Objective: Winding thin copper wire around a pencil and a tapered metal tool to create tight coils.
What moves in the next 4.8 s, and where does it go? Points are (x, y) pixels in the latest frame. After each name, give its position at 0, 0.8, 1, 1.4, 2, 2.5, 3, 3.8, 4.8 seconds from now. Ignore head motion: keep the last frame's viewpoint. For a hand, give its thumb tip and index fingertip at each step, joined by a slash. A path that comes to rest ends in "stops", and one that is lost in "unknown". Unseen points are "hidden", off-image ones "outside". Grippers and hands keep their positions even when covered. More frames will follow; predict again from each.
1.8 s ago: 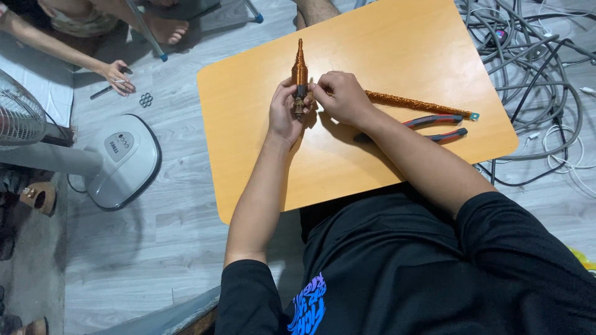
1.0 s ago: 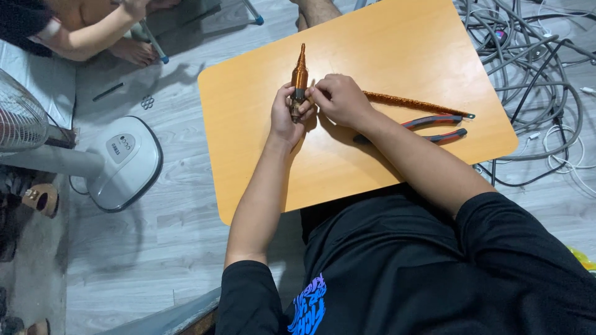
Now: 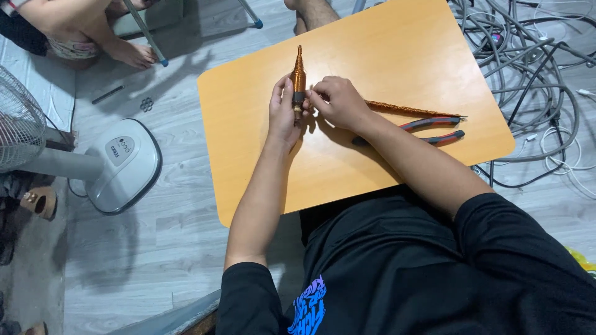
left hand: (287, 78)/(292, 75) (290, 91)/(294, 79) (288, 90)/(293, 80) (295, 84)/(296, 86) (291, 82)/(295, 88) (290, 86)/(293, 84) (293, 90)/(298, 83) (292, 82)/(294, 88) (285, 82)/(294, 95)

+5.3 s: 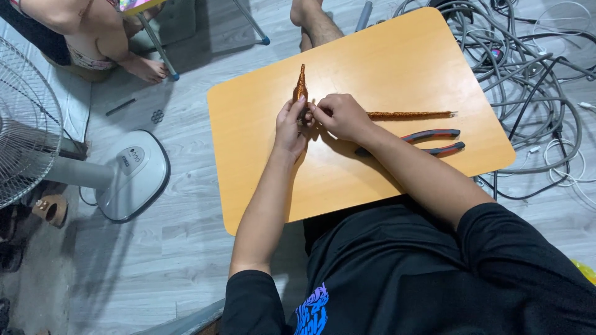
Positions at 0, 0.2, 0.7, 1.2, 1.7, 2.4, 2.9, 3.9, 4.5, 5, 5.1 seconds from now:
left hand: (302, 95)/(300, 101) (298, 95)/(298, 97) (293, 96)/(299, 92) (295, 105)/(297, 89) (292, 102)/(293, 90) (301, 104)/(290, 100) (297, 102)/(290, 98) (290, 104)/(287, 100) (294, 95)/(290, 97) (294, 94)/(293, 92) (293, 93)/(290, 88)

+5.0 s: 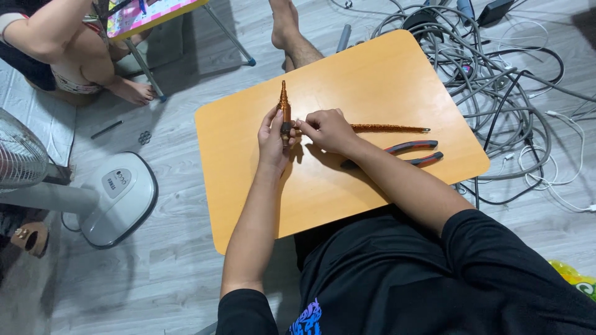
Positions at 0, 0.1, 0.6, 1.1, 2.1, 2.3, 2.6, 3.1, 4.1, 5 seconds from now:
left hand: (280, 110)/(279, 109) (279, 110)/(276, 105) (289, 119)/(278, 106) (289, 117)/(282, 107) (292, 117)/(289, 121) stops

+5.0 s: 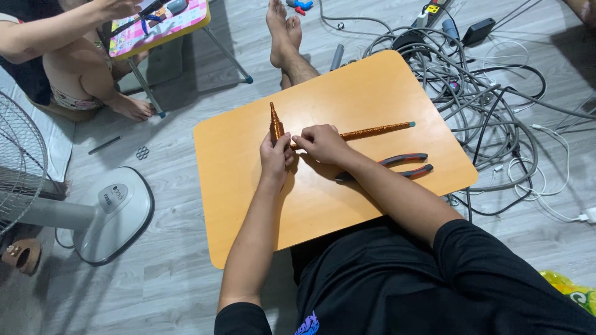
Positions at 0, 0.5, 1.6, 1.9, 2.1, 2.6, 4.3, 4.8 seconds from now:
long copper-wrapped stick with teal tip: (351, 136) (350, 135) (351, 135) (350, 135) (351, 135) (349, 134) (339, 136) (343, 131)

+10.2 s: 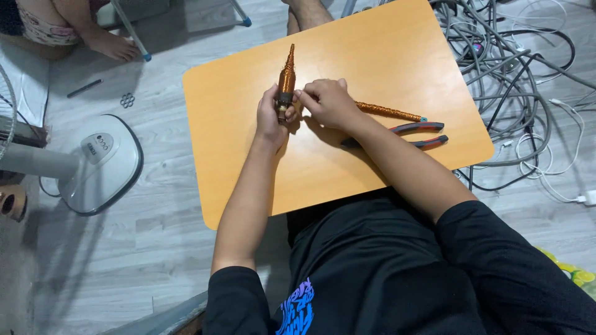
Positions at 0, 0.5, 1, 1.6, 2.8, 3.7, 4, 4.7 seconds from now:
tapered tool wound with copper wire: (287, 84) (283, 89) (280, 88) (276, 86) (278, 87) (274, 90) (273, 91) (271, 86)
long copper-wrapped stick with teal tip: (362, 106) (358, 110) (357, 109) (355, 105) (356, 105) (353, 105) (352, 110) (345, 105)
left hand: (274, 83)/(286, 91) (278, 95)/(287, 95) (284, 92)/(284, 95) (288, 90)/(279, 89) (288, 95)/(280, 85) (284, 97)/(278, 87) (282, 97)/(277, 87) (283, 90)/(273, 86)

